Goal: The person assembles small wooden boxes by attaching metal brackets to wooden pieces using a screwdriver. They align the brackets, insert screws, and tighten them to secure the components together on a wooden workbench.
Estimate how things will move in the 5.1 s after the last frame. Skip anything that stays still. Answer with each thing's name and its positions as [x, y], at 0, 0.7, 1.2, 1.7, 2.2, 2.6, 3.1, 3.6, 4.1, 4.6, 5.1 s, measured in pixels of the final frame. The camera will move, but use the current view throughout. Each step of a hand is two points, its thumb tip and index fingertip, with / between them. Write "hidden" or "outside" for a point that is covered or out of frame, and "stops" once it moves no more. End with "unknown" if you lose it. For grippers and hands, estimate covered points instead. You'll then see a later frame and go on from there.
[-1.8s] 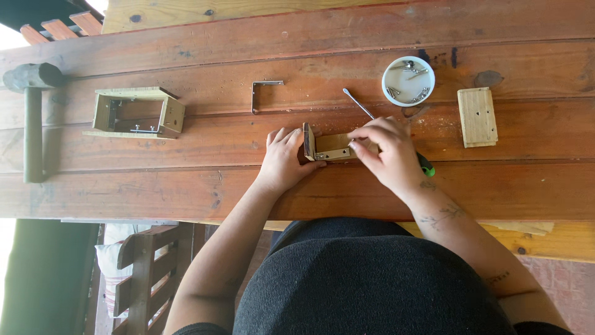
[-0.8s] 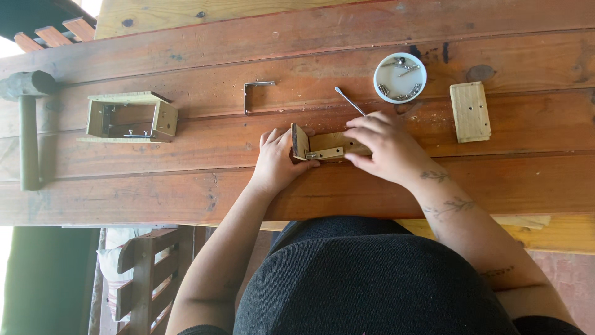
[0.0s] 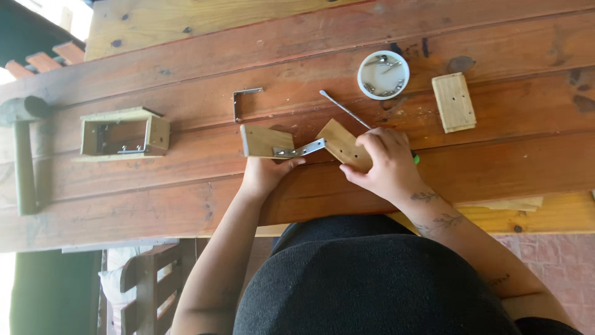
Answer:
screwdriver with black and green handle: [364, 125] [364, 125] [364, 125] [364, 125] [364, 125] [364, 125] [364, 125] [376, 135] [368, 158] [332, 131] [331, 135]
plain wooden slat with holes: [346, 147] [468, 127] [455, 97] stops
wooden slat with metal L-bracket: [268, 143] [270, 154] [268, 154] [284, 153] [300, 149] [301, 151] [302, 146] [300, 142] stops
left hand: [314, 158]/[292, 134] [304, 161]/[284, 134] [304, 160]/[283, 135] [332, 165]/[311, 138] [314, 169]/[298, 129] [293, 168]/[278, 138] [304, 164]/[302, 148] [299, 158]/[296, 145] [296, 155]/[295, 147] [301, 157]/[296, 147] [301, 158]/[296, 148]
right hand: [342, 163]/[358, 144] [450, 142]/[480, 144] [442, 115]/[469, 108] [322, 186]/[327, 141] [328, 162]/[328, 151] [328, 163]/[326, 151] [337, 160]/[331, 138] [400, 158]/[404, 141] [388, 167]/[409, 139] [329, 127]/[345, 103] [328, 133]/[343, 112]

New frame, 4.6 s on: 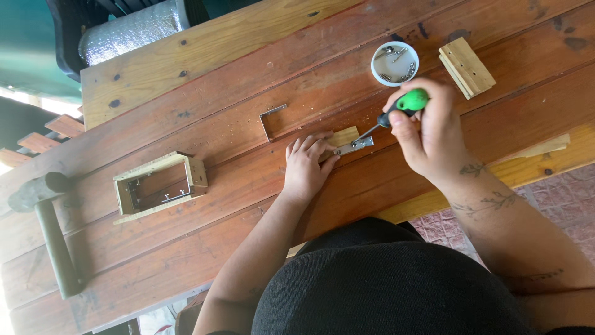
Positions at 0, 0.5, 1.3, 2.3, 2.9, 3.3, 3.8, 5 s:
screwdriver with black and green handle: [389, 117] [392, 120] [379, 116] [385, 108] [376, 113] [360, 121] [374, 98] [360, 113]
left hand: [339, 159]/[332, 151] [339, 159]/[332, 152] [338, 159]/[331, 149] [338, 158]/[331, 148] [338, 157]/[331, 148] [338, 158]/[331, 149] [338, 159]/[331, 150] [350, 154]/[348, 144]
right hand: [395, 111]/[405, 86] [401, 116]/[410, 92] [373, 119]/[391, 92] [397, 100]/[380, 83] [385, 89]/[369, 100] [370, 92]/[352, 97] [403, 67]/[362, 59] [360, 115]/[346, 80]

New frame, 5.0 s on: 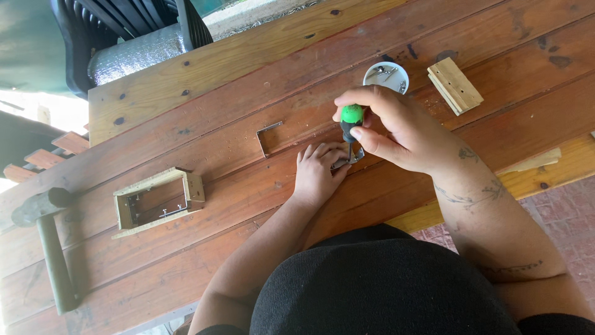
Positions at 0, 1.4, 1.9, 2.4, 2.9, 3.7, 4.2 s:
screwdriver with black and green handle: [351, 129] [370, 142] [365, 139] [365, 139] [365, 139] [370, 144] [379, 133]
small metal screw: [351, 160] [351, 160] [351, 160] [346, 161] [376, 111] hidden hidden
left hand: [346, 168]/[344, 159] [347, 167]/[344, 159] [329, 176]/[326, 163] [330, 175]/[326, 165] stops
right hand: [349, 131]/[336, 99] [381, 159]/[384, 148] [351, 162]/[345, 149] [353, 160]/[349, 154] [381, 109]/[380, 105] [379, 151]/[379, 140] [391, 141]/[406, 119]

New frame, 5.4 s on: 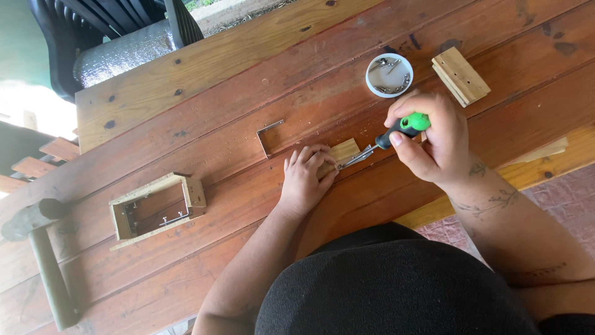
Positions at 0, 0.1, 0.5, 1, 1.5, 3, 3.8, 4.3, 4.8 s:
screwdriver with black and green handle: [387, 140] [386, 139] [376, 144] [364, 154] [363, 136] [353, 149] [362, 146] [357, 153] [365, 152]
wooden slat with metal L-bracket: [337, 155] [336, 156] [337, 156] [331, 158] [330, 154] [341, 168] stops
left hand: [334, 175]/[331, 165] [335, 175]/[331, 165] [334, 175]/[330, 165] [334, 174]/[331, 165] [333, 168]/[326, 157] [346, 182]/[340, 169] stops
right hand: [391, 131]/[398, 118] [391, 132]/[396, 119] [378, 143]/[377, 127] [368, 154]/[349, 155] [362, 131]/[350, 148] [366, 132]/[336, 137] [381, 116]/[349, 126] [379, 135]/[333, 145] [374, 151]/[359, 136]

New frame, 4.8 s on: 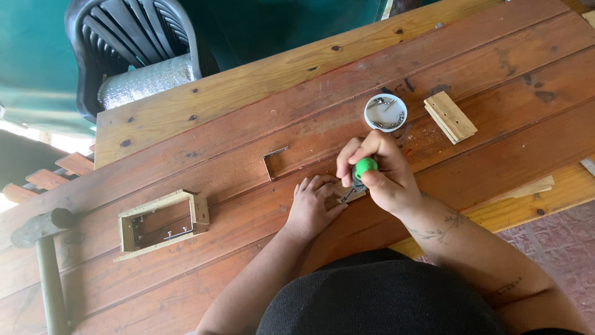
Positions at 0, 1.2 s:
screwdriver with black and green handle: [359, 179] [370, 184]
right hand: [366, 177]/[354, 164] [378, 187]/[356, 160]

